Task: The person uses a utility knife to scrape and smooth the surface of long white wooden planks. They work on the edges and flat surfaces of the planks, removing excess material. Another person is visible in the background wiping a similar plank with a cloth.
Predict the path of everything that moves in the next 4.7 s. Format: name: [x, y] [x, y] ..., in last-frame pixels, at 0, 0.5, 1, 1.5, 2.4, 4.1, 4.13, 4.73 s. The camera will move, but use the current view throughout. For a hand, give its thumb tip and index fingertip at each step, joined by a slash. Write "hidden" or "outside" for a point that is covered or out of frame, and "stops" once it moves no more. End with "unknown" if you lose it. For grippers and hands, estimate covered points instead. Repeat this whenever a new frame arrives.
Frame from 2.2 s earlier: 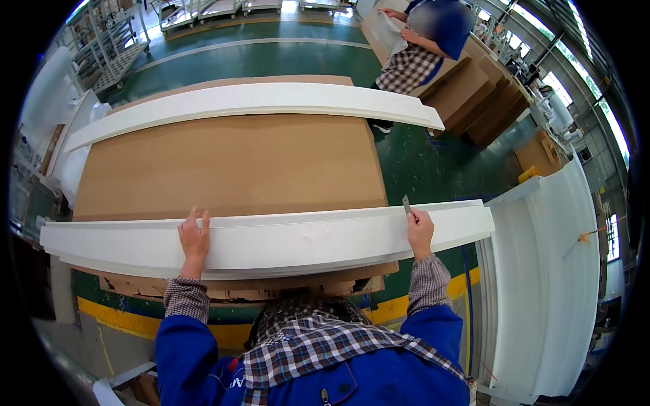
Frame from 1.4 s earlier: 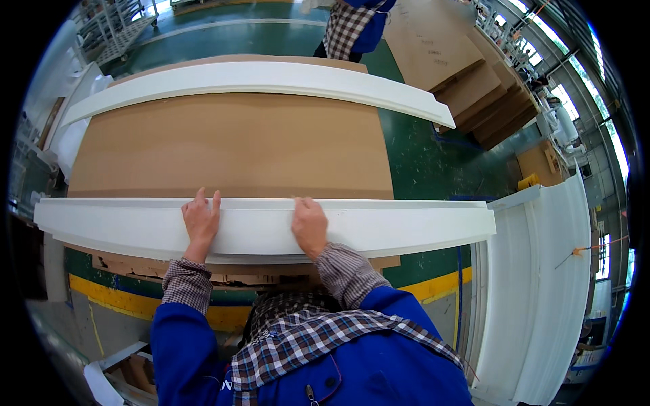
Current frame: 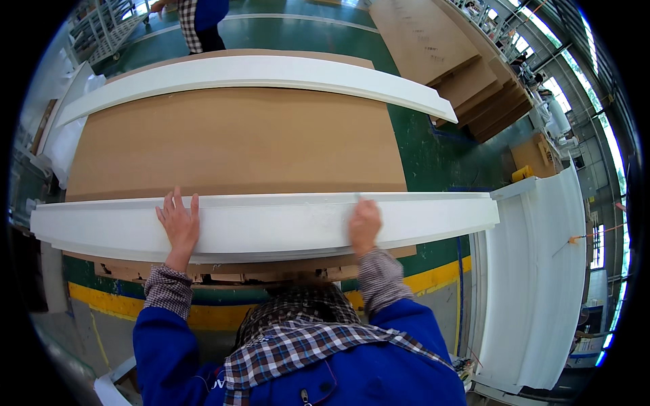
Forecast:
small metal utility knife blade: [360, 200] [394, 189] [333, 200] [415, 189] [269, 193] [232, 193] [217, 189] [321, 203]
left hand: [195, 198]/[176, 188] [187, 199]/[171, 191] [181, 200]/[167, 193] [189, 203]/[175, 197] [176, 191]/[167, 179] [123, 182]/[115, 173] stops
right hand: [356, 206]/[356, 204] [390, 198]/[388, 197] [339, 209]/[338, 206] [417, 198]/[413, 189] [269, 198]/[272, 201] [235, 198]/[236, 199] [219, 196]/[221, 198] [318, 207]/[318, 209]

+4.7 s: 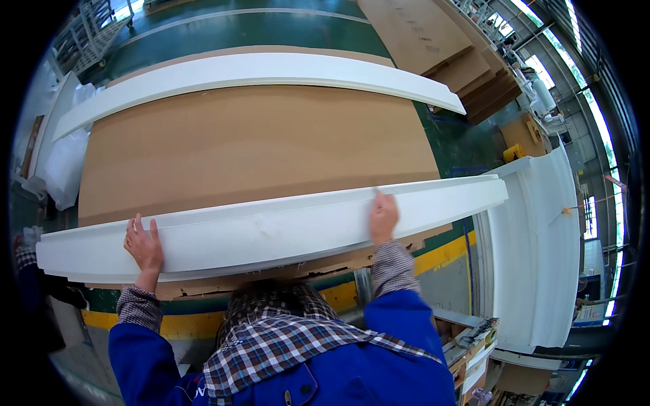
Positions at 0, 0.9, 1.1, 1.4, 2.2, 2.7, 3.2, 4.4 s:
small metal utility knife blade: [378, 193] [396, 187] [366, 190] [360, 190] [296, 203] [274, 203] [287, 199] [183, 204]
left hand: [152, 224]/[137, 216] [147, 222]/[135, 215] [147, 221]/[135, 213] [153, 222]/[137, 215] [161, 222]/[147, 211] [127, 225]/[119, 213] [118, 221]/[107, 212] [115, 220]/[105, 211]
right hand: [377, 197]/[376, 198] [400, 192]/[399, 193] [371, 195]/[370, 196] [361, 193]/[360, 193] [298, 209]/[297, 204] [274, 210]/[275, 208] [290, 203]/[291, 201] [187, 208]/[189, 209]

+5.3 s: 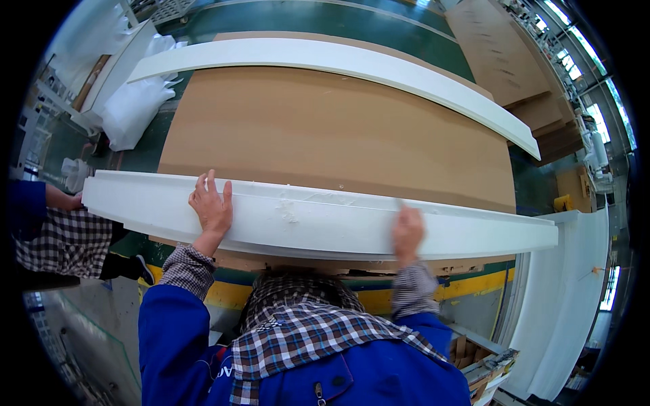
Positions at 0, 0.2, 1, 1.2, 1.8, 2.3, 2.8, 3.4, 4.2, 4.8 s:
small metal utility knife blade: [401, 205] [460, 207] [351, 190] [369, 200] [340, 196] [297, 189] [335, 183] [192, 176] [254, 188] [303, 182]
left hand: [228, 185]/[211, 172] [230, 184]/[213, 171] [168, 177]/[161, 165] [166, 175]/[157, 161] [162, 174]/[154, 161] [164, 175]/[155, 162] [163, 175]/[152, 162] [166, 174]/[158, 159] [123, 185]/[115, 170] [123, 184]/[117, 170]
right hand: [403, 211]/[401, 214] [460, 213]/[459, 213] [349, 194]/[350, 196] [367, 208]/[369, 207] [340, 204]/[341, 200] [300, 198]/[300, 192] [334, 187]/[335, 189] [191, 183]/[192, 181] [251, 195]/[254, 193] [299, 190]/[304, 192]

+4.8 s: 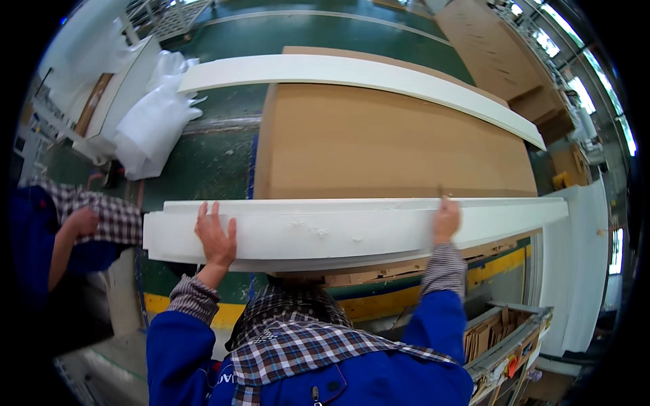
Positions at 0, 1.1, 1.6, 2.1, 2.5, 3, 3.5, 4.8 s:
small metal utility knife blade: [442, 194] [406, 204] [272, 208] [362, 207] [188, 207] [262, 207] [295, 197] [195, 209]
left hand: [231, 221]/[215, 204] [192, 250]/[172, 224] [192, 248]/[169, 221] [181, 261]/[169, 240] [183, 260]/[173, 238] [178, 258]/[175, 254] stops
right hand: [442, 200]/[441, 201] [404, 205]/[408, 203] [268, 214]/[269, 213] [359, 214]/[360, 216] [193, 215]/[192, 211] [263, 213]/[265, 207] [293, 208]/[298, 207] [195, 214]/[198, 214]

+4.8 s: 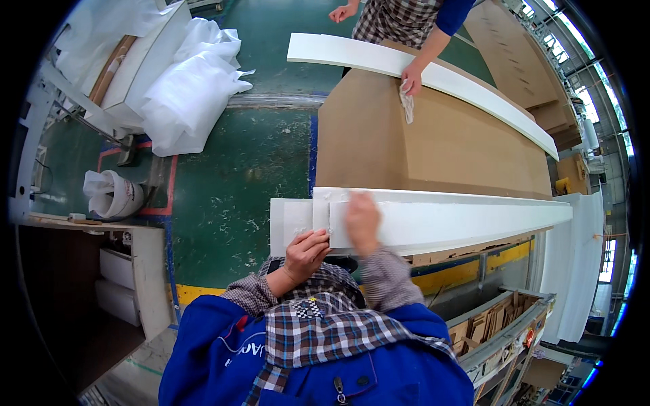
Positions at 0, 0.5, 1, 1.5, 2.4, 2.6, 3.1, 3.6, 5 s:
small metal utility knife blade: [350, 195] [365, 194] [340, 207] [308, 203] [382, 193] [472, 201] [466, 198] [423, 198] [432, 200]
left hand: [327, 248]/[327, 244] [332, 248]/[330, 245] [330, 249]/[328, 247] [326, 247]/[324, 244] [319, 246]/[317, 244] [317, 220]/[316, 218] [336, 181]/[323, 166] [340, 184]/[323, 170] [345, 191]/[332, 176]
right hand: [352, 200]/[351, 200] [369, 198]/[367, 196] [344, 214]/[344, 206] [316, 216]/[314, 209] [387, 203]/[386, 199] [470, 207]/[469, 208] [468, 205]/[466, 206] [423, 213]/[425, 202] [435, 209]/[434, 204]

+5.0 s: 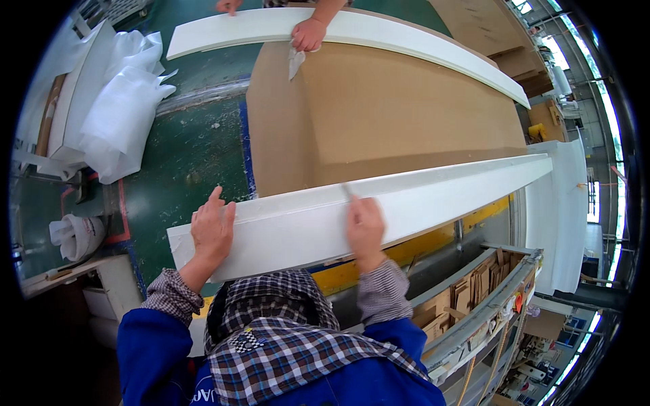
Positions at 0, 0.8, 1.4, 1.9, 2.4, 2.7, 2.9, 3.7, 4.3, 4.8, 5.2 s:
small metal utility knife blade: [348, 193] [366, 190] [367, 190] [343, 207] [464, 202] [404, 218] [299, 250] [221, 261] [200, 278] [198, 279] [304, 246]
left hand: [231, 206]/[218, 190] [232, 207]/[217, 190] [232, 206]/[218, 190] [231, 205]/[217, 190] [230, 206]/[217, 191] [237, 204]/[225, 193] [242, 204]/[234, 193] [260, 198]/[259, 183] [262, 200]/[261, 186] stops
right hand: [354, 204]/[353, 198] [369, 208]/[370, 197] [364, 207]/[365, 198] [343, 217]/[342, 209] [460, 209]/[463, 207] [404, 233]/[406, 225] [301, 261]/[300, 249] [228, 279]/[225, 265] [211, 289]/[202, 279] [219, 284]/[214, 273] [288, 266]/[291, 255]

